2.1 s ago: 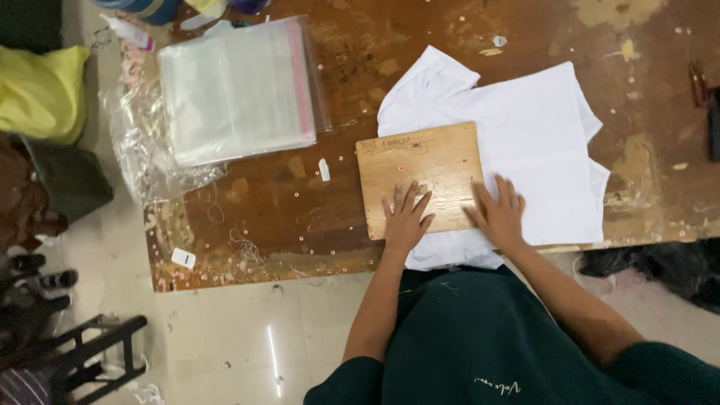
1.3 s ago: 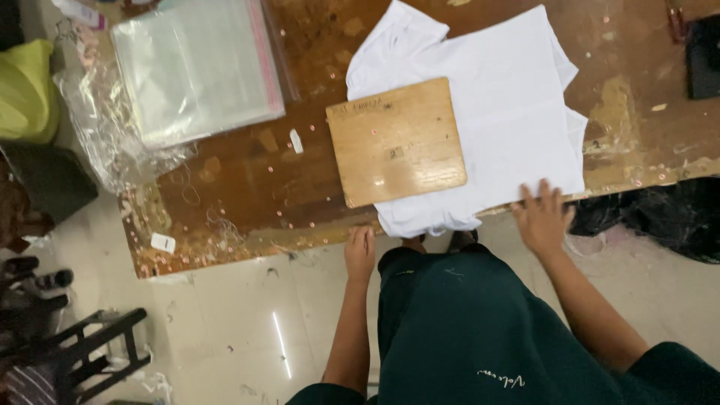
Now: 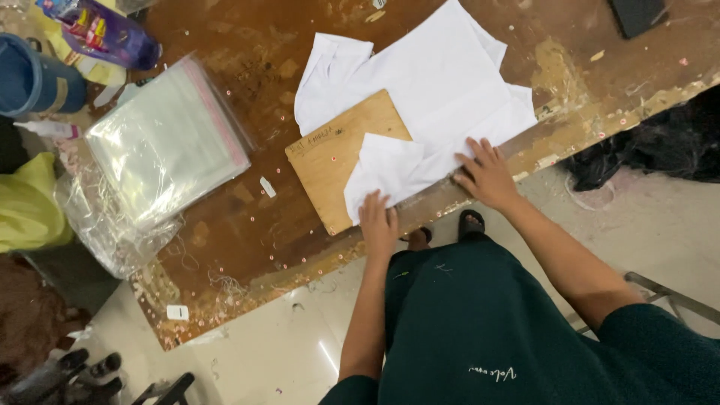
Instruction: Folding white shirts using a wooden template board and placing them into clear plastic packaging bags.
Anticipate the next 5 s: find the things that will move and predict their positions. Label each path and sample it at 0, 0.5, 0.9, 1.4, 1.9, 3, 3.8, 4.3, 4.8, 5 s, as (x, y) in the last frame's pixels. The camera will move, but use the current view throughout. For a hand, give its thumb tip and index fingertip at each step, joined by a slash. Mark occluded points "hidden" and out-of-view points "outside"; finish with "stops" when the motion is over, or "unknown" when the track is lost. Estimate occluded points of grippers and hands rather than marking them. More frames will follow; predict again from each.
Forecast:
white short-sleeved shirt: (422, 118) (416, 112) (411, 103) (423, 115) (416, 132) (423, 131) (420, 130) (415, 130) (375, 149) (369, 158)
left hand: (393, 209)/(389, 195) (387, 206)/(382, 189) (350, 158)/(348, 153) (315, 78)/(291, 70) (332, 161)/(338, 156) (340, 124)/(318, 117) (464, 137)/(435, 125) (512, 118)/(504, 93) (390, 194)/(399, 199) (350, 210)/(352, 210)
right hand: (455, 178)/(457, 156) (490, 142)/(504, 121) (489, 72)/(493, 61) (431, 15)/(422, 3) (473, 68)/(473, 64) (439, 73)/(441, 50) (474, 65)/(468, 44) (472, 46)/(475, 38) (335, 89)/(334, 96) (312, 138)/(310, 135)

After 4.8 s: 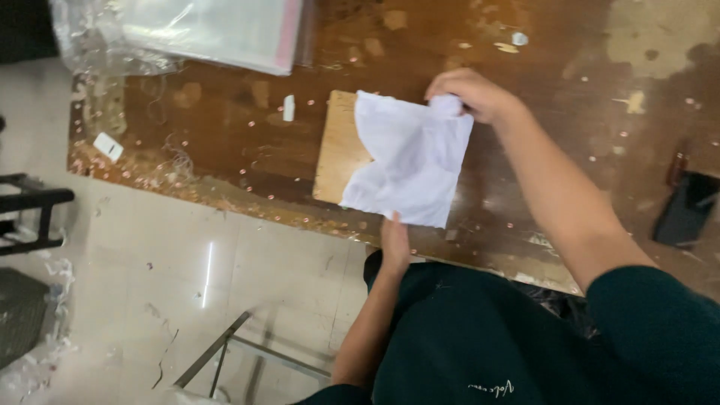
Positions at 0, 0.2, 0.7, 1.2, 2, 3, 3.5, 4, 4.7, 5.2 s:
white short-sleeved shirt: (411, 161) (392, 161) (392, 164) (413, 142) (416, 142) (425, 141) (427, 135) (420, 143) (442, 162) (431, 144)
wooden template board: (377, 155) (376, 151) (381, 155) (424, 153) (423, 154) (469, 234) (573, 159) (586, 125) stops
clear plastic packaging bag: (214, 25) (214, 25) (214, 25) (214, 25) (214, 25) (214, 25) (214, 25) (214, 25) (214, 25) outside
left hand: (396, 214)/(400, 224) (351, 198)/(351, 196) (341, 197)/(336, 201) (375, 215)/(379, 205) (382, 194)/(377, 188) (410, 130)/(408, 107) (401, 180)/(385, 172) (414, 179)/(378, 176) (432, 192)/(436, 179) (281, 37)/(273, 30)
right hand: (434, 94)/(428, 98) (370, 109)/(370, 103) (394, 112)/(401, 101) (481, 130)/(470, 126) (475, 148)/(478, 149) (509, 276)/(498, 280) (594, 231)/(591, 233) (453, 143)/(466, 135) (437, 167)/(443, 168) (425, 146)/(432, 157)

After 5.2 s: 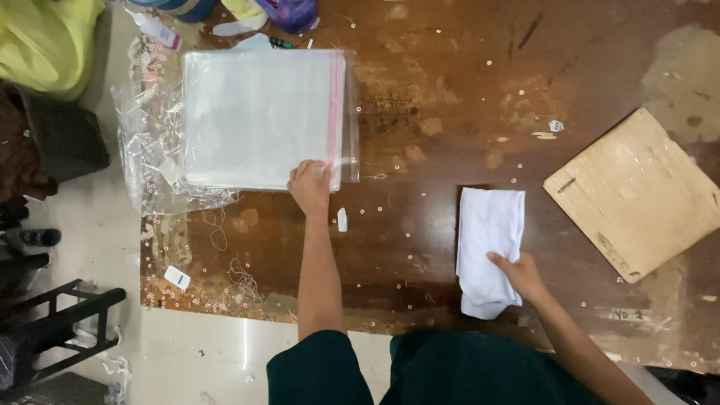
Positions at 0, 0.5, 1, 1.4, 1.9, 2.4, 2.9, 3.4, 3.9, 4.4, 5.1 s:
white short-sleeved shirt: (491, 250) (499, 253) (578, 283) (617, 317) (571, 295) (523, 268) (515, 259) (511, 255) (546, 254) (518, 200) (508, 224)
clear plastic packaging bag: (268, 119) (269, 117) (446, 266) (460, 279) (467, 271) (530, 279) (529, 280) (519, 263) (532, 247) (522, 218) (511, 238)
left hand: (329, 171)/(322, 167) (320, 158)/(321, 160) (472, 315)/(466, 308) (529, 316)/(519, 288) (528, 292)/(537, 273) (607, 381)/(626, 368) (570, 356)/(570, 328) (500, 317)/(470, 305) (572, 328)/(560, 300) (468, 301)/(454, 273) (461, 328)/(465, 312)
right hand: (486, 255)/(493, 261) (498, 259)/(504, 263) (578, 294)/(583, 293) (617, 329)/(620, 329) (595, 348)/(591, 329) (534, 323)/(537, 298) (526, 315)/(541, 281) (530, 306)/(547, 279) (523, 305)/(502, 296) (541, 312)/(550, 283) (464, 326)/(466, 321)

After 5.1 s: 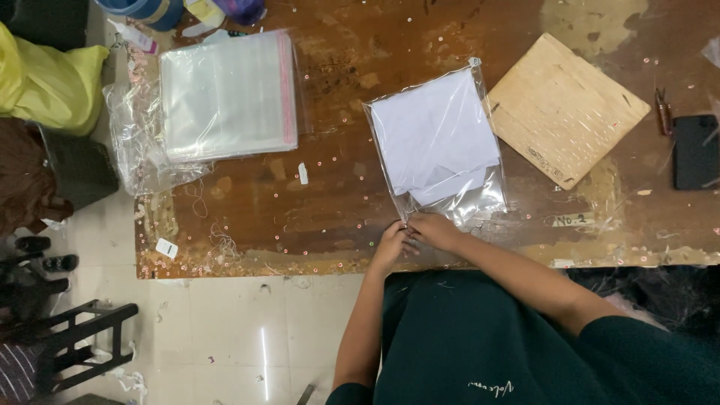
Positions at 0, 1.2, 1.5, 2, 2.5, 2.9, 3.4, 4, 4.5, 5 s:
white short-sleeved shirt: (435, 135) (435, 135) (435, 135) (443, 145) (446, 147) (437, 156) outside hidden hidden hidden
clear plastic packaging bag: (439, 146) (441, 148) (438, 143) (444, 146) (446, 147) (437, 156) outside hidden hidden hidden
left hand: (407, 234)/(413, 224) (389, 217)/(395, 207) (398, 223)/(394, 221) (393, 192)/(385, 192) (419, 218)/(416, 193) (426, 231)/(428, 221) (412, 217)/(414, 211) (440, 214)/(438, 199) (478, 278)/(488, 264) outside
right hand: (412, 235)/(414, 231) (525, 202)/(519, 191) (507, 203)/(504, 200) (504, 187)/(508, 188) (484, 212)/(488, 185) (469, 148)/(486, 137) outside (466, 229)/(465, 220) (479, 270)/(482, 255) (519, 404)/(533, 398)

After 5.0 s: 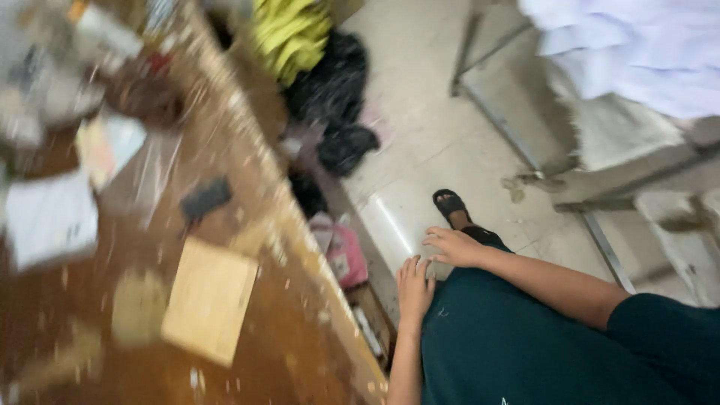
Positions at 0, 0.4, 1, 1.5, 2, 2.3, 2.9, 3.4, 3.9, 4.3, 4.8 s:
white short-sleeved shirt: hidden outside outside outside (408, 108) (362, 214) (242, 365) (264, 382) (254, 382) (250, 388) (265, 388)
left hand: (432, 276)/(427, 261) (509, 141)/(515, 125) outside/(594, 3) outside (385, 206)/(386, 204) (393, 279)/(396, 292) outside outside outside outside outside
right hand: (432, 258)/(423, 245) (637, 126)/(640, 119) (694, 60)/(704, 48) outside (503, 53)/(503, 52) (392, 103)/(366, 98) outside (260, 344)/(246, 336) (256, 277)/(244, 266) (259, 315)/(239, 310) (294, 329)/(277, 328)

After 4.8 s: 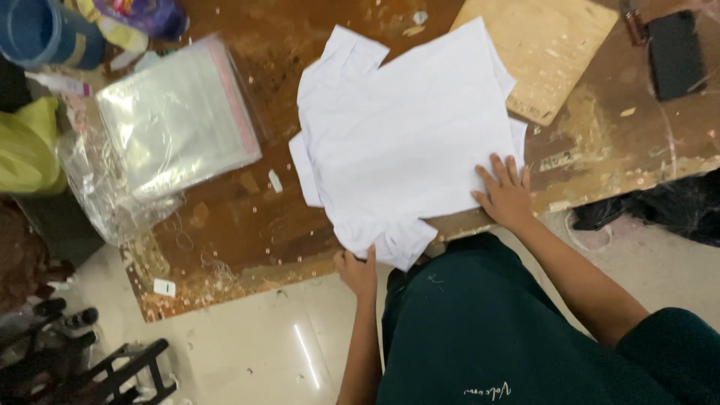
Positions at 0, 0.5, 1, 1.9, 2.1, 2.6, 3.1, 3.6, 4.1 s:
wooden template board: (538, 47) (538, 47) (538, 47) (538, 47) (538, 47) (535, 34) outside (392, 136) (350, 170)
white short-sleeved shirt: (405, 141) (409, 150) (405, 157) (413, 142) stops
left hand: (373, 246)/(353, 251) (373, 273)/(372, 271) (397, 273)/(396, 268) (392, 232)/(371, 212) (389, 228)/(370, 210) (394, 203)/(377, 186) (392, 216)/(382, 201) (312, 228)/(311, 219) (311, 217)/(298, 209)
right hand: (474, 194)/(476, 169) (451, 240)/(456, 230) (415, 259)/(416, 261) (505, 178)/(515, 161) (546, 118)/(557, 107) (559, 62)/(592, 79) (629, 14)/(632, 7) (443, 133)/(454, 121) (395, 180)/(407, 158)

